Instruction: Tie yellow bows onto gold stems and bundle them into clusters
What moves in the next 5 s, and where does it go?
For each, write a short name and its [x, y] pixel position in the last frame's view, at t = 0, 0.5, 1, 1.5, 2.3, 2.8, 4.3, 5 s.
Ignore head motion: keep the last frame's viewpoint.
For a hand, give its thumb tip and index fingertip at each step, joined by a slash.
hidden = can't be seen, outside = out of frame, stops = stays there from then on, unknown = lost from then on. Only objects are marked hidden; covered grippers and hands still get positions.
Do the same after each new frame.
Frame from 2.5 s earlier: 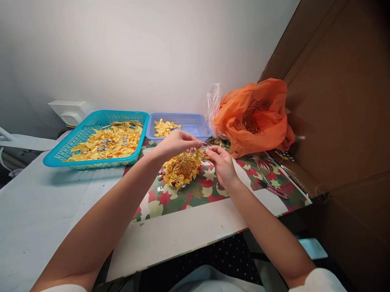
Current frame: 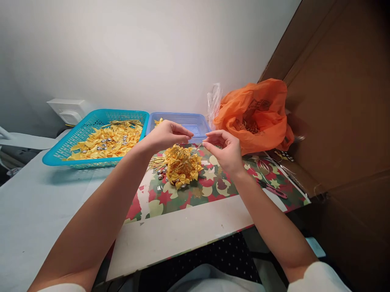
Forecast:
large cluster of yellow bows: [183, 165] [192, 153] [184, 146] [191, 142] [189, 154] [186, 157] [189, 156] [194, 151]
thin white tie string: [197, 146] [209, 132] [205, 124] [204, 121] [191, 126] [192, 132] [196, 130] [189, 133]
left hand: [189, 140]/[193, 137] [180, 114]/[183, 109] [165, 103]/[169, 102] [174, 109]/[179, 109] [198, 130]/[197, 128] [196, 128]/[195, 134] [192, 131]/[192, 127] [190, 123]/[188, 114]
right hand: [203, 143]/[205, 137] [218, 106]/[222, 106] [218, 103]/[226, 103] [213, 98]/[220, 100] [194, 120]/[195, 119] [196, 123]/[196, 121] [198, 115]/[197, 121] [185, 127]/[183, 131]

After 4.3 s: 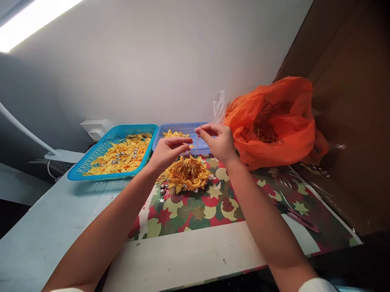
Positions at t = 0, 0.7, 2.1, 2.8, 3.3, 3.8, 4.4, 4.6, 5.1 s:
large cluster of yellow bows: [186, 174] [191, 169] [197, 170] stops
thin white tie string: [195, 144] [187, 149] [199, 139] [193, 145] [194, 161] [193, 159] [194, 159] stops
left hand: [192, 146]/[193, 141] [187, 139]/[186, 128] [201, 154]/[201, 154] [199, 145]/[196, 150] [200, 150]/[196, 155] [195, 149]/[193, 154] [202, 151]/[196, 157] [200, 151]/[197, 157] [195, 154]/[194, 155]
right hand: [196, 130]/[196, 135] [181, 144]/[182, 147] [193, 130]/[193, 130] [186, 138]/[187, 137] [222, 122]/[221, 123] [247, 116]/[245, 119] [195, 147]/[194, 144] [194, 146]/[194, 146] [197, 153]/[194, 152]

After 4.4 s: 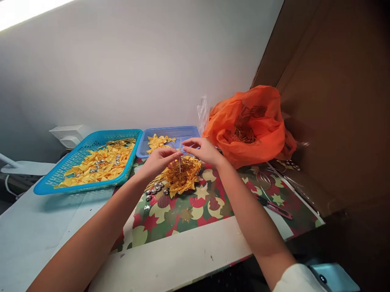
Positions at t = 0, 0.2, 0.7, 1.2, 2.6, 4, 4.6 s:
left hand: [186, 154]/[182, 160] [185, 154]/[182, 161] [180, 158]/[180, 159] [173, 156]/[174, 161] [176, 160]/[178, 162] [164, 177]/[158, 177] [167, 180]/[163, 177]
right hand: [181, 151]/[179, 148] [179, 150]/[179, 150] [182, 156]/[180, 156] [177, 158]/[175, 159] [178, 157]/[177, 158] [212, 159]/[206, 160] [209, 165]/[205, 164]

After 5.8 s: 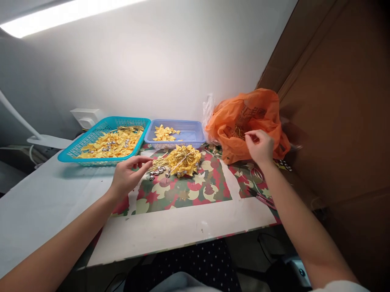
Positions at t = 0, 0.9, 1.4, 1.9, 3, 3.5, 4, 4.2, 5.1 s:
yellow bow on gold stem: hidden hidden hidden hidden [283, 106] [298, 165] [272, 156] [230, 169] [211, 191]
left hand: [151, 162]/[152, 162] [144, 165]/[145, 165] [146, 166]/[148, 166] stops
right hand: [245, 136]/[241, 136] [235, 145]/[231, 137] [227, 131]/[228, 127] [242, 120]/[244, 119] [280, 88]/[285, 98] [279, 157]/[296, 163] [271, 147]/[282, 151] [231, 171]/[236, 173] [240, 131]/[241, 131]

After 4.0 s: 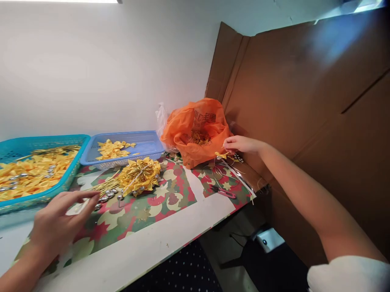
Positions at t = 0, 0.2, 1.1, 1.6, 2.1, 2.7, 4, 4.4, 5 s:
yellow bow on gold stem: [222, 155] [186, 176] [173, 202] [172, 201] [172, 202] [173, 201] [156, 201] stops
small bunch of yellow bows: hidden hidden hidden hidden hidden [198, 133] [171, 184] [168, 188] [168, 186]
left hand: [95, 199]/[95, 196] [160, 198]/[160, 185] [177, 190]/[178, 199] [177, 190]/[177, 199] [177, 191]/[177, 199] [175, 191]/[175, 196] [157, 196]/[161, 196] [151, 194]/[155, 197] [151, 194]/[148, 202]
right hand: [219, 148]/[228, 150] [187, 177]/[193, 178] [198, 137]/[199, 136] [189, 129]/[190, 127] unknown

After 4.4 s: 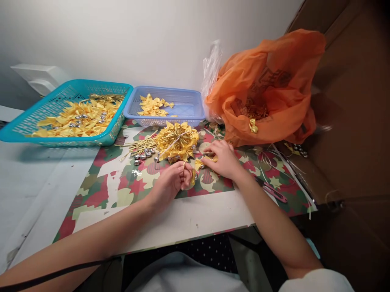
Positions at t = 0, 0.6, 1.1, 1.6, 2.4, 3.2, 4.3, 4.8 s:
small bunch of yellow bows: [204, 163] [208, 164] [216, 161] [215, 169] [202, 177] [217, 161] [208, 166] [207, 168]
left hand: [187, 168]/[191, 171] [187, 167]/[183, 175] [186, 167]/[183, 175] [187, 182]/[189, 189] [193, 174]/[189, 170] [190, 177]/[184, 171] [194, 176]/[192, 170] [193, 176]/[190, 170]
right hand: [205, 157]/[206, 156] [202, 161]/[204, 164] [216, 148]/[215, 153] [209, 162]/[209, 162] [196, 168]/[189, 165] [215, 151]/[211, 149] [204, 158]/[206, 165] [200, 164]/[200, 167]

